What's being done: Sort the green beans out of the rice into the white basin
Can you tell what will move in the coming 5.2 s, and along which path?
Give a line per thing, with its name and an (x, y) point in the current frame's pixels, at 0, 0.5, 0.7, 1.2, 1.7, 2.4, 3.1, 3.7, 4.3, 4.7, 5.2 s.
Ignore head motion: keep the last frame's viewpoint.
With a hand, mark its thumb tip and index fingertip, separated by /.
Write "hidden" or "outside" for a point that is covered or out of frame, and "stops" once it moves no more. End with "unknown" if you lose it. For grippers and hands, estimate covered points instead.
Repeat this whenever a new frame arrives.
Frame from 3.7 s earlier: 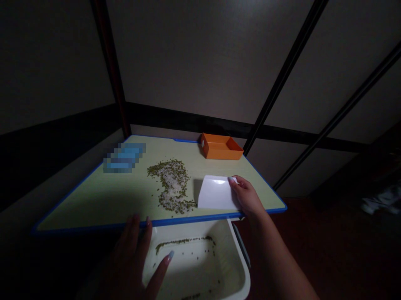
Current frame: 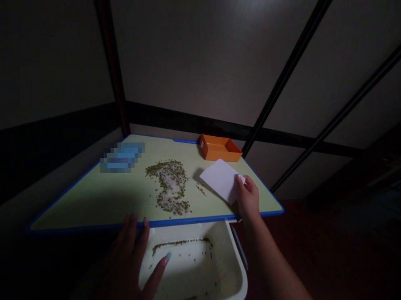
white plastic scraper: (221, 180) (213, 171) (210, 171) (210, 179) (224, 176) (228, 184) (225, 183) stops
small cluster of green beans: (201, 190) (201, 190) (201, 190) (202, 193) (203, 195) (203, 195) (203, 195) (203, 196) (203, 196) stops
right hand: (237, 175)/(237, 184) (222, 162)/(226, 168) (219, 164)/(223, 169) (220, 169)/(225, 174) (236, 166)/(239, 173) (238, 173)/(242, 180) (235, 174)/(240, 180) stops

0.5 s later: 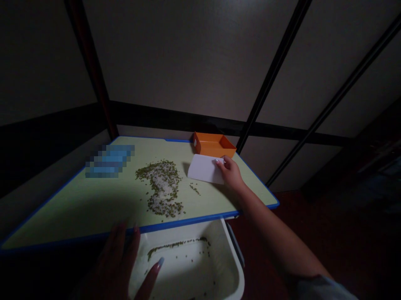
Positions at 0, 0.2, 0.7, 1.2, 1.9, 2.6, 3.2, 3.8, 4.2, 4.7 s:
white plastic scraper: (206, 169) (203, 170) (203, 178) (217, 174) (222, 182) (219, 181) stops
small cluster of green beans: (194, 189) (194, 189) (195, 193) (197, 195) (197, 195) (197, 195) (197, 196) (197, 196) stops
right hand: (215, 160)/(220, 165) (211, 162)/(216, 167) (212, 168)/(218, 172) (228, 163)/(232, 170) (231, 170)/(236, 177) (229, 171)/(234, 177) stops

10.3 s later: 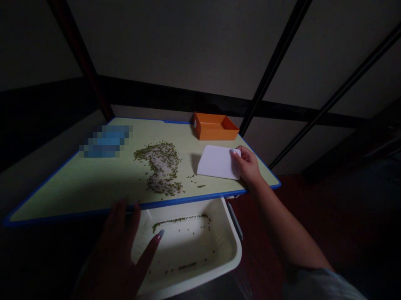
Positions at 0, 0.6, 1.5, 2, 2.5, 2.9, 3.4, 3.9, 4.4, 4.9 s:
right hand: (231, 151)/(236, 158) (229, 151)/(234, 158) (228, 152)/(233, 159) (228, 152)/(233, 159) (226, 153)/(231, 159) (225, 153)/(231, 159) (224, 154)/(230, 159) (223, 154)/(229, 159) stops

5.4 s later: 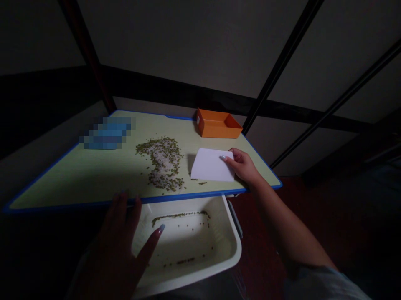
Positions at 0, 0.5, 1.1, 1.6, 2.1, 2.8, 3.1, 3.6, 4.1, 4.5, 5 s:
white plastic scraper: (212, 165) (211, 169) (209, 173) (207, 175) (206, 178) (221, 156) (223, 157) (223, 161) (222, 164) (218, 164) (215, 164)
small cluster of green beans: (202, 182) (200, 186) (198, 191) (197, 192) (196, 201) hidden hidden hidden hidden hidden hidden
right hand: (222, 157)/(228, 160) (218, 162)/(223, 163) (214, 165)/(220, 166) (212, 165)/(219, 168) (211, 167)/(219, 170) (236, 147)/(238, 155) (238, 147)/(241, 156) (235, 149)/(239, 158) (233, 150)/(238, 159) (229, 152)/(233, 159) (225, 155)/(230, 161)

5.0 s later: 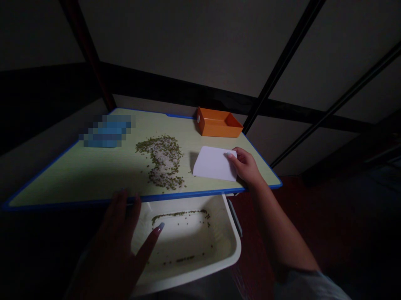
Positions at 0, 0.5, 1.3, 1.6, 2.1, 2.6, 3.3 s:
white plastic scraper: (215, 163) (215, 162) (221, 157) (219, 159) stops
right hand: (225, 154)/(230, 160) (226, 154)/(231, 159) (235, 148)/(238, 155) (231, 150)/(235, 156) stops

